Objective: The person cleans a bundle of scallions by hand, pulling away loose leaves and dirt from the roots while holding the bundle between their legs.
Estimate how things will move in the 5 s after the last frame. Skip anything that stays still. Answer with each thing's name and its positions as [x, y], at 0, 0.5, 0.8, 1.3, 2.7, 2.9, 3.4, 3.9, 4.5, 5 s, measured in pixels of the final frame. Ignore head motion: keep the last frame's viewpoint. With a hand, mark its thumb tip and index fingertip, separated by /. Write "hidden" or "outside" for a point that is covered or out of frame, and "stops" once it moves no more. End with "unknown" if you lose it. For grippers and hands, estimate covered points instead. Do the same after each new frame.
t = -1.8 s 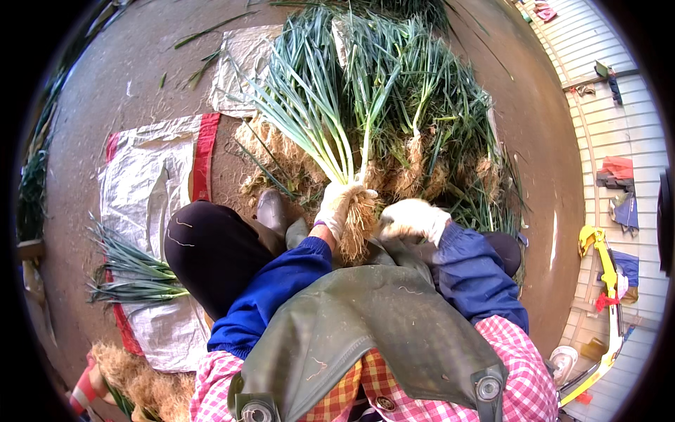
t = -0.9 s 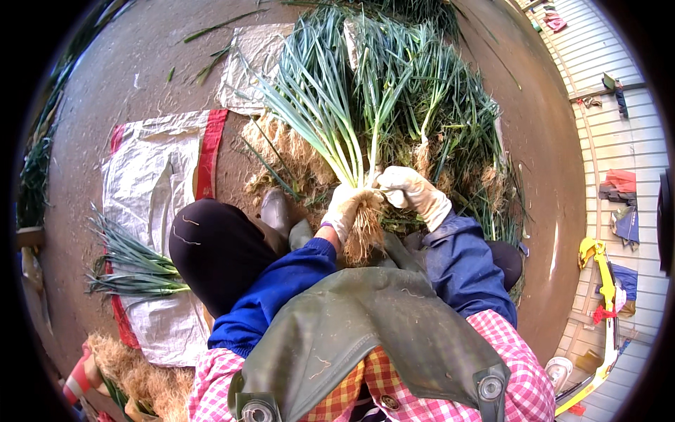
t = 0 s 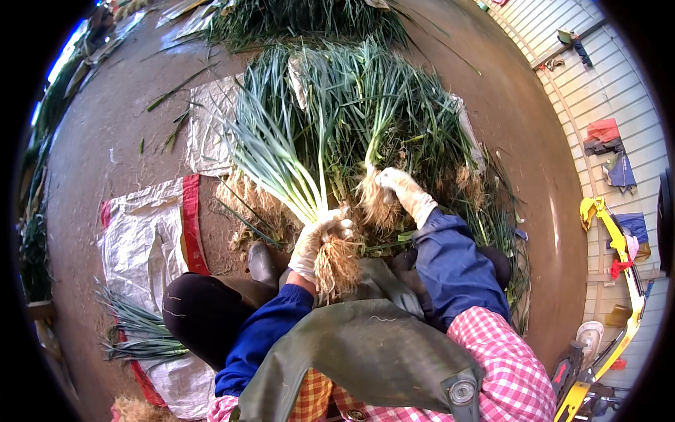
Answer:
bundle of scallions: [304, 194] [315, 202] [320, 204] [317, 204] [306, 190] [304, 192] [289, 202] [226, 182] [276, 191] [284, 197]
single scallion with roots: [374, 146] [360, 195] [358, 190] [349, 188] hidden hidden hidden hidden hidden hidden
thin scallion: hidden hidden hidden [398, 170] [491, 171] [517, 183] hidden hidden hidden hidden
clump of scallions with roots: hidden hidden hidden hidden hidden hidden hidden [339, 178] [407, 97] [403, 143]
left hand: [338, 218]/[345, 213] [343, 227]/[339, 235] [346, 231]/[349, 234] [346, 232]/[347, 232] [337, 205]/[342, 197] [328, 204]/[336, 195] [328, 210]/[335, 199] [227, 205]/[243, 177] [303, 204]/[310, 191] [321, 207]/[323, 203]
right hand: [382, 180]/[382, 184] [350, 234]/[350, 236] [354, 209]/[350, 214] [389, 181]/[375, 187] [494, 195]/[492, 198] [520, 208]/[521, 209] [499, 229]/[499, 235] [336, 212]/[351, 203] [398, 150]/[390, 145] [428, 179]/[425, 182]

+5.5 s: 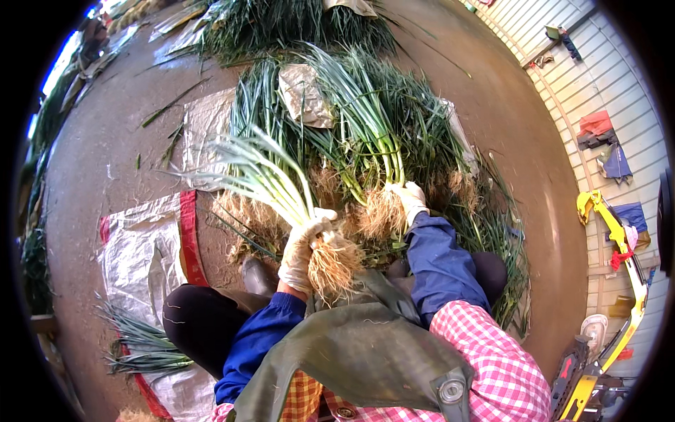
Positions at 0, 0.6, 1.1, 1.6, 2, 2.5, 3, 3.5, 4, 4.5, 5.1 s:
bundle of scallions: [287, 198] [303, 198] [328, 201] [327, 198] [326, 198] [321, 198] [307, 197] [315, 200] [318, 198] [315, 198] [318, 194]
clump of scallions with roots: [386, 153] [372, 165] [353, 186] [350, 186] [345, 188] [343, 185] [327, 177] [332, 182] [336, 181] [334, 183] hidden
handful of loose scallion leaves: hidden hidden hidden hidden hidden hidden hidden [376, 156] [383, 163] [402, 181] [495, 150]
left hand: [323, 222]/[329, 214] [340, 230]/[345, 214] [350, 227]/[353, 226] [352, 230]/[355, 227] [349, 229]/[350, 229] [343, 229]/[347, 222] [330, 231]/[334, 225] [334, 233]/[339, 231] [333, 231]/[337, 227] stops
right hand: [393, 184]/[401, 187] [391, 202]/[384, 200] [363, 223]/[359, 225] [360, 204]/[348, 208] [356, 198]/[363, 211] [379, 176]/[392, 176] [344, 158]/[344, 154] [364, 146]/[381, 127] [376, 169]/[378, 167] [405, 190]/[400, 177] [531, 151]/[526, 144]

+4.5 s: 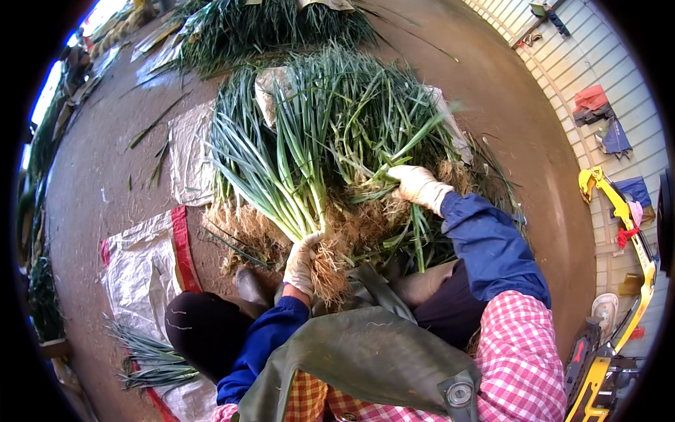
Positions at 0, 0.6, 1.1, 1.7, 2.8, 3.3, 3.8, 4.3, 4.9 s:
bundle of scallions: [295, 206] [300, 200] [306, 205] [304, 209] [290, 221] [279, 227] [270, 230] [280, 224] [276, 229]
handful of loose scallion leaves: [388, 177] [484, 137] [571, 219] hidden hidden hidden hidden hidden hidden
left hand: [318, 236]/[321, 232] [319, 231]/[325, 229] [323, 230]/[329, 230] [321, 231]/[324, 230] [327, 239]/[339, 233] [315, 244]/[325, 239] [313, 242]/[320, 238] [318, 244]/[318, 244] [313, 246]/[321, 237]
right hand: [392, 188]/[385, 174] [523, 135]/[517, 127] [601, 225]/[599, 215] [492, 264]/[491, 262] [375, 156]/[381, 154] [310, 196]/[311, 203] [379, 204]/[364, 215] [296, 201]/[297, 193] [435, 112]/[414, 115]

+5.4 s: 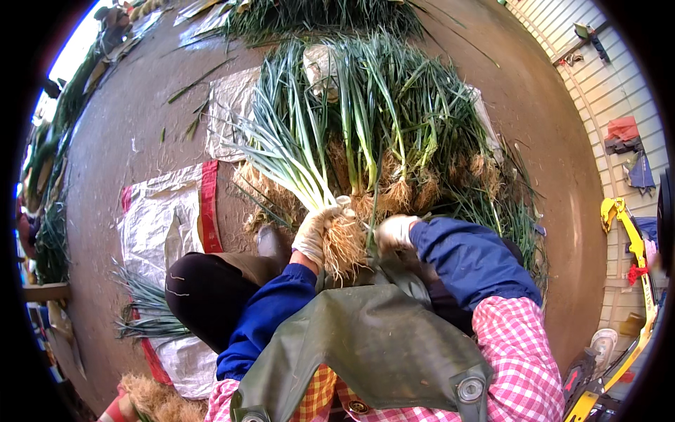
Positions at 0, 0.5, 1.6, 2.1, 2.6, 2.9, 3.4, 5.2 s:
bundle of scallions: [308, 185] [308, 179] [306, 181] [309, 180] [322, 178] [323, 181] [314, 178] [323, 181]
small clump of scallions: [365, 153] [370, 138] [362, 170] [356, 169] [335, 172] [332, 178] hidden hidden
right hand: [384, 248]/[387, 242] [358, 161]/[362, 164] [397, 154]/[383, 156] [348, 186]/[341, 189] [341, 214]/[345, 206] [347, 211]/[345, 211] [387, 184]/[381, 193] [369, 181]/[363, 186]

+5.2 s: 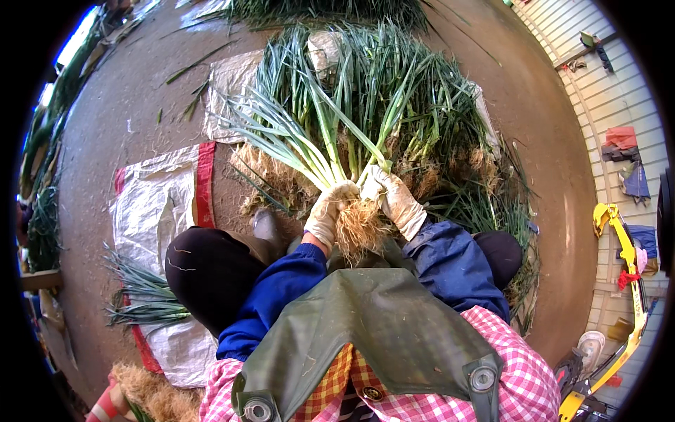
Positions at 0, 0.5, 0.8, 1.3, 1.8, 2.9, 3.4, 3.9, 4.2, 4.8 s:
bundle of scallions: [329, 164] [333, 162] [323, 159] [334, 155] [322, 162] [324, 163] [316, 159] [309, 160] [312, 162] [316, 158]
long scallion leaf: [356, 132] [355, 142] [392, 161] hidden hidden hidden hidden hidden hidden hidden
long scallion leaf: hidden hidden hidden hidden hidden [361, 141] [311, 182] hidden hidden hidden
left hand: [346, 186]/[353, 187] [354, 183]/[362, 180] [343, 174]/[360, 173] [351, 175]/[367, 173] [333, 182]/[354, 179] [334, 179]/[350, 179] [331, 178]/[344, 178] [325, 178]/[339, 177] [334, 186]/[344, 186] [327, 181]/[342, 179]
right hand: [376, 167]/[369, 172] [376, 187]/[366, 187] [445, 207]/[451, 223] [522, 212]/[522, 209] [353, 126]/[341, 131] [380, 169]/[371, 178] [374, 215]/[376, 223] [517, 233]/[525, 227] [379, 188]/[383, 191] [350, 206]/[356, 203]

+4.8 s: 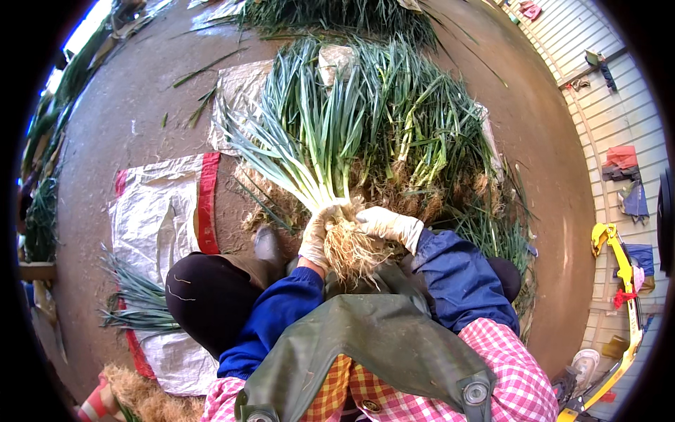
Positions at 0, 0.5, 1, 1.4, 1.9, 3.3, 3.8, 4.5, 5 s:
bundle of scallions: [321, 181] [327, 181] [316, 179] [330, 183] [338, 188] [331, 191] [332, 191] [335, 200] [332, 189]
long scallion leaf: hidden hidden hidden hidden hidden hidden [337, 180] [273, 233] [410, 203]
left hand: [332, 206]/[346, 204] [344, 211]/[352, 207] [333, 207]/[346, 202] [348, 211]/[358, 207] [354, 214]/[363, 216] [352, 218]/[358, 219] [348, 212]/[352, 215] [350, 230]/[362, 230] [357, 216]/[362, 216]
right hand: [353, 231]/[359, 228] [345, 187]/[348, 192] [392, 181]/[400, 181] [345, 165]/[346, 168] [360, 153]/[353, 161] [346, 151]/[353, 156] [380, 199]/[376, 215] [338, 231]/[327, 233] [458, 223]/[452, 239]

